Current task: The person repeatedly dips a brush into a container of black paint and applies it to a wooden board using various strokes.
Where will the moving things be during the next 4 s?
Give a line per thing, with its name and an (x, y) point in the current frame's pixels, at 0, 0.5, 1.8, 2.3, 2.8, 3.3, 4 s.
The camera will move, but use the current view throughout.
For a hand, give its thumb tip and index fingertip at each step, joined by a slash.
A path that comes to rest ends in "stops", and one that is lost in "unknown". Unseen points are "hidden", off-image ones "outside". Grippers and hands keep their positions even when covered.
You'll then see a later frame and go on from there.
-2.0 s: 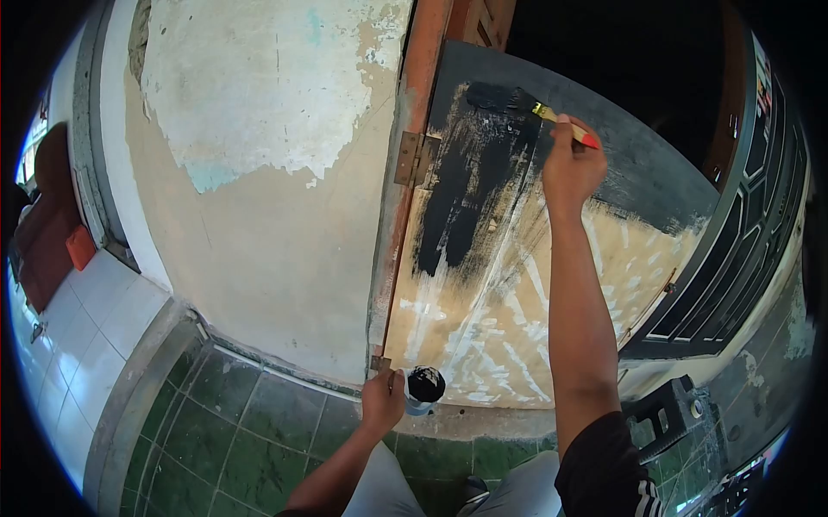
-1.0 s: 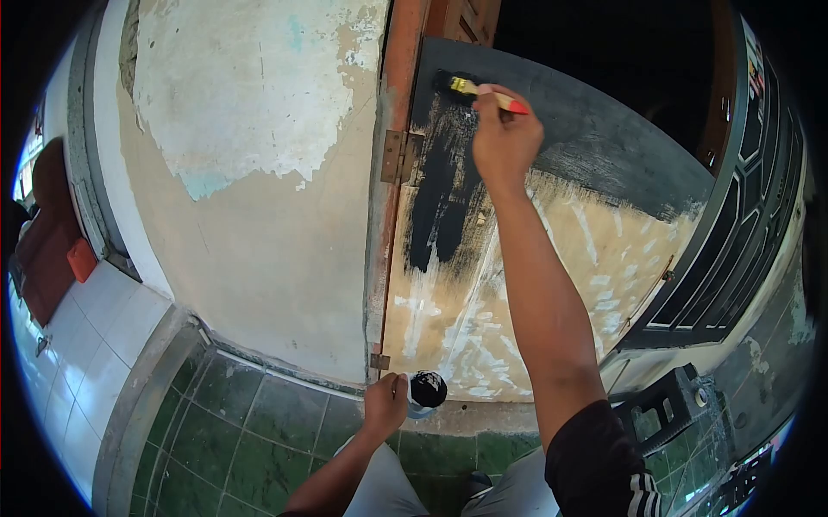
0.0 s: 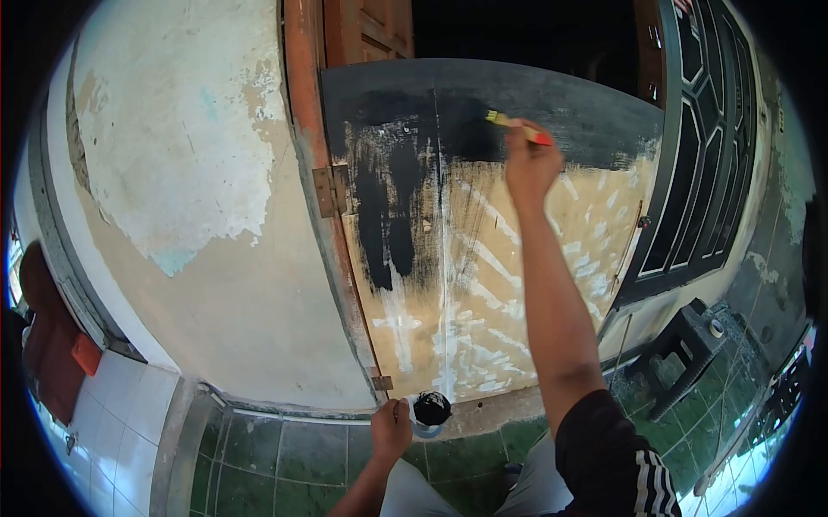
paintbrush with red-tipped wooden handle: (515, 125) (427, 134) (668, 152) (643, 141) (666, 151) (670, 169) (677, 158)
small cup of black paint: (430, 414) (445, 405) (469, 404) (478, 403) (469, 407) (480, 404) (490, 407)
left hand: (404, 401)/(404, 414) (418, 393)/(417, 407) (444, 391)/(441, 405) (455, 388)/(451, 402) (442, 408)/(446, 392) (454, 401)/(457, 393) (470, 393)/(464, 405)
right hand: (514, 122)/(514, 121) (425, 142)/(424, 136) (671, 154)/(672, 154) (649, 142)/(646, 141) (669, 160)/(669, 151) (673, 178)/(672, 170) (676, 171)/(678, 164)

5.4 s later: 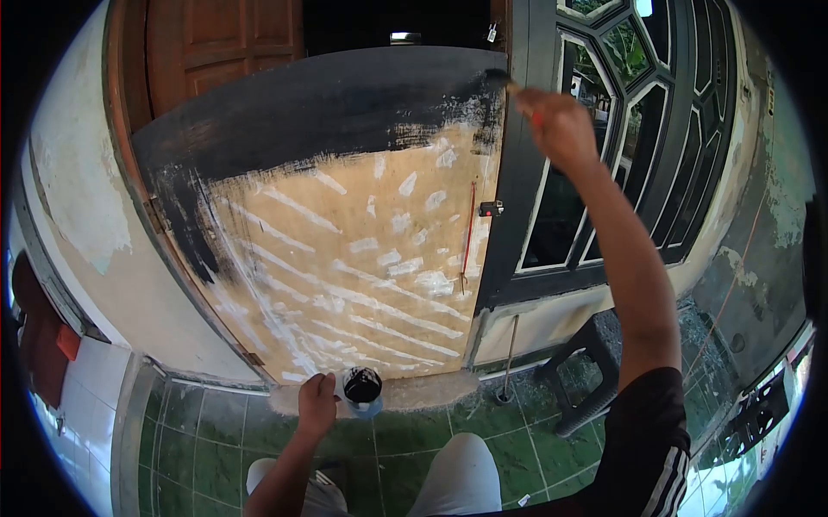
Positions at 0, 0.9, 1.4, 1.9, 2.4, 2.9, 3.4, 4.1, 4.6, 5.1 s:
paintbrush with red-tipped wooden handle: (516, 94) (506, 159) (511, 86) (485, 144) (477, 142) (461, 175) (376, 319) (378, 329) (373, 326) (370, 310)
small cup of black paint: (361, 390) (380, 373) (371, 373) (369, 355) (376, 340) (361, 328) (371, 328) (371, 334) (367, 328) (367, 325)
left hand: (330, 374)/(335, 389) (354, 361)/(355, 374) (344, 363)/(348, 375) (340, 344)/(349, 356) (348, 331)/(356, 342) (337, 327)/(346, 338) (351, 324)/(361, 327) (353, 330)/(362, 333) (349, 326)/(358, 329) (345, 323)/(355, 326)
right hand: (529, 111)/(519, 97) (512, 171)/(510, 164) (513, 95)/(509, 88) (493, 151)/(493, 141) (486, 147)/(478, 138) (465, 181)/(469, 172) (371, 320)/(379, 321) (377, 333)/(379, 329) (371, 330)/(373, 328) (371, 313)/(373, 309)

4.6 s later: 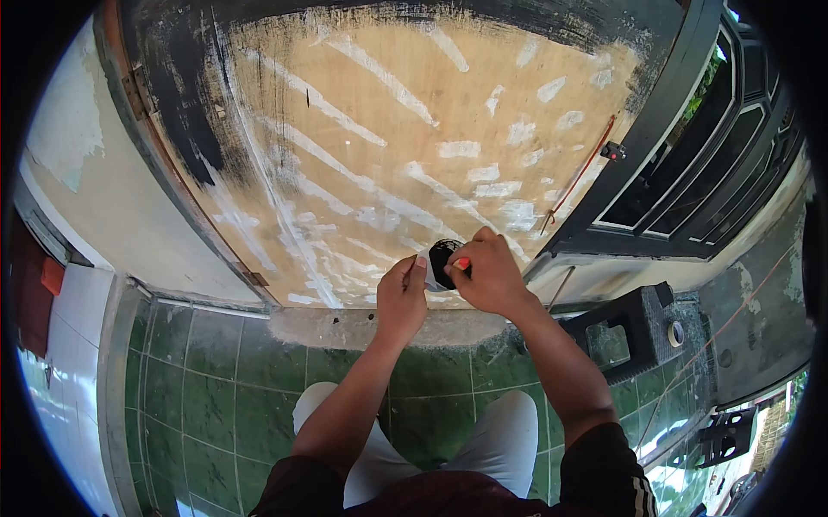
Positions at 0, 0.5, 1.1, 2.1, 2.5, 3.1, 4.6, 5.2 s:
paintbrush with red-tipped wooden handle: (457, 265) (474, 248) (470, 258) (601, 102) (685, 91) (640, 85) (713, 68) (667, 58)
left hand: (421, 260)/(428, 264) (416, 255)/(424, 259) (403, 254)/(413, 259) (403, 252)/(416, 257) (394, 256)/(405, 257) (400, 258)/(411, 261) (400, 262)/(409, 266) (405, 266)/(413, 270)
right hand: (453, 271)/(455, 268) (475, 252)/(479, 247) (471, 261)/(476, 256) (618, 114)/(614, 108) (686, 96)/(689, 92) (643, 97)/(645, 93) (717, 77)/(718, 68) (675, 60)/(673, 58)

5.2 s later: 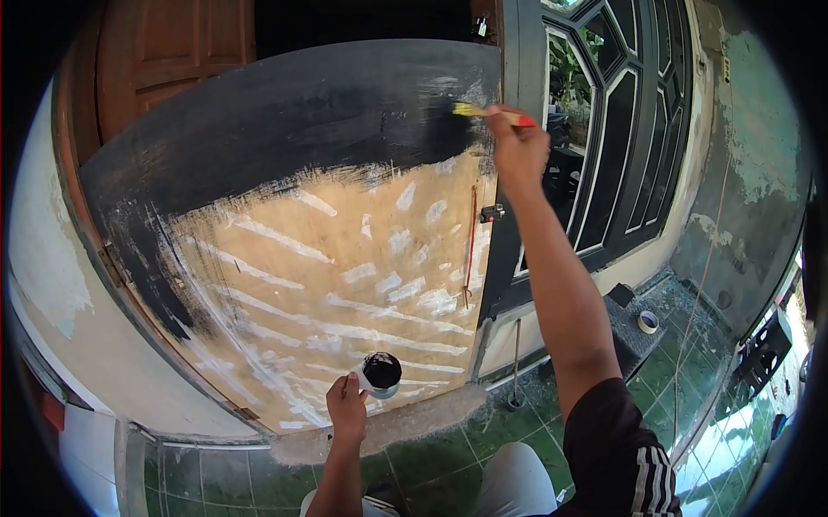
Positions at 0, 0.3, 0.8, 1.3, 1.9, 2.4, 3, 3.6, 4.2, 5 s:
paintbrush with red-tipped wooden handle: (484, 114) (432, 126) (498, 106) (440, 120) (430, 133) (424, 168) (423, 184) (493, 168) (520, 92) (519, 122)
right hand: (491, 111)/(491, 109) (426, 136)/(426, 134) (500, 107)/(503, 104) (445, 120)/(446, 116) (430, 141)/(433, 130) (430, 182)/(426, 171) (433, 188)/(430, 178) (505, 179)/(495, 167) (525, 96)/(522, 89) (524, 124)/(521, 118)

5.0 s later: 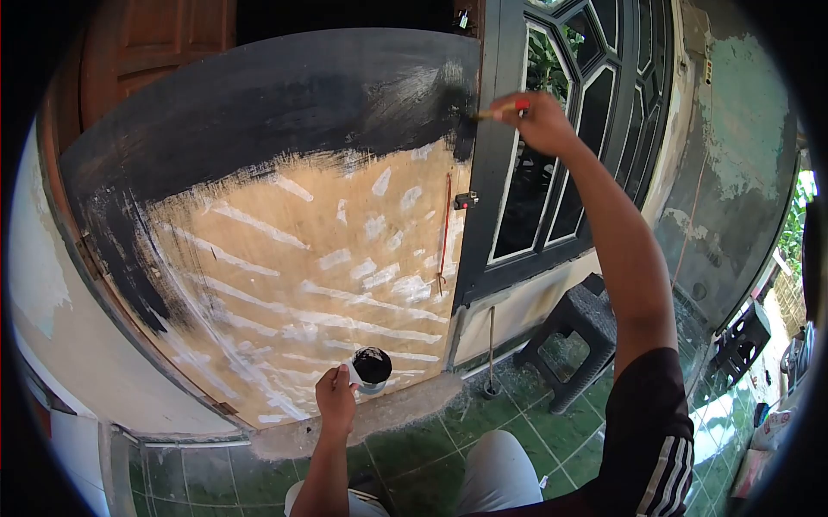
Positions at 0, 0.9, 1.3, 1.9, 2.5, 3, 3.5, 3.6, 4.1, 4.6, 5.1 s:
paintbrush with red-tipped wooden handle: (495, 111) (498, 121) (487, 146) (496, 100) (474, 168) (490, 154) (481, 168) (484, 159) (500, 104) (485, 204) (394, 353)
right hand: (500, 113)/(497, 107) (500, 121)/(503, 116) (489, 149)/(490, 142) (503, 106)/(501, 97) (483, 171)/(479, 165) (495, 161)/(491, 154) (486, 170)/(481, 163) (493, 161)/(490, 155) (503, 110)/(502, 103) (494, 211)/(491, 203) (395, 354)/(398, 348)

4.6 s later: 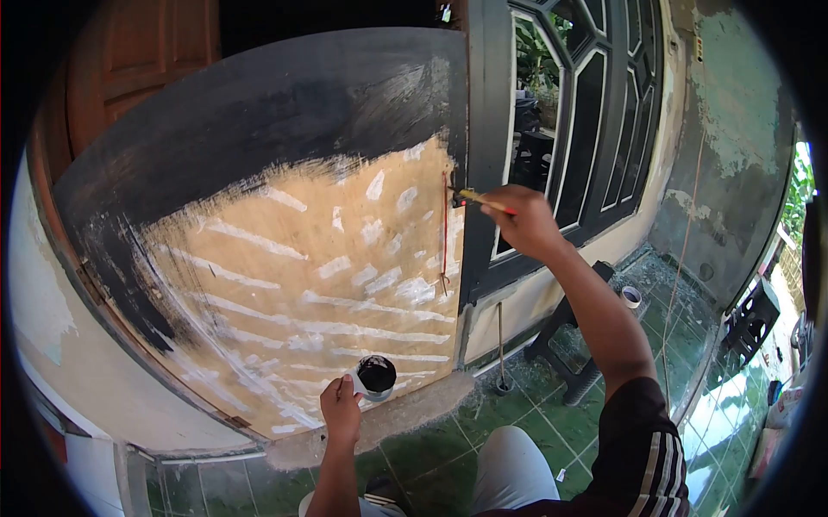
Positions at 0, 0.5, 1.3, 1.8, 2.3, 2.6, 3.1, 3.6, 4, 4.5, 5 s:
paintbrush with red-tipped wooden handle: (483, 200) (399, 359) (403, 366) (416, 369) (423, 369) (420, 376) (430, 360) (503, 160) (496, 156) (503, 78) (510, 51)
small cup of black paint: (375, 377) (388, 370) (386, 364) (390, 364) (387, 364) (387, 365) (387, 364) (384, 367) (383, 370) (379, 372) (376, 374)
left hand: (345, 376)/(355, 379) (361, 370)/(370, 372) (361, 366)/(369, 367) (364, 365)/(372, 367) (359, 363)/(370, 370) (358, 365)/(367, 367) (358, 364)/(369, 369) (355, 367)/(364, 369) (354, 369)/(364, 372) (348, 372)/(358, 373) (347, 374)/(356, 375)
right hand: (492, 207)/(488, 199) (400, 360)/(404, 354) (406, 368)/(406, 363) (420, 376)/(420, 370) (425, 376)/(425, 369) (425, 384)/(424, 375) (434, 366)/(435, 357) (515, 167)/(515, 162) (499, 163)/(502, 159) (512, 79)/(514, 78) (516, 53)/(517, 51)

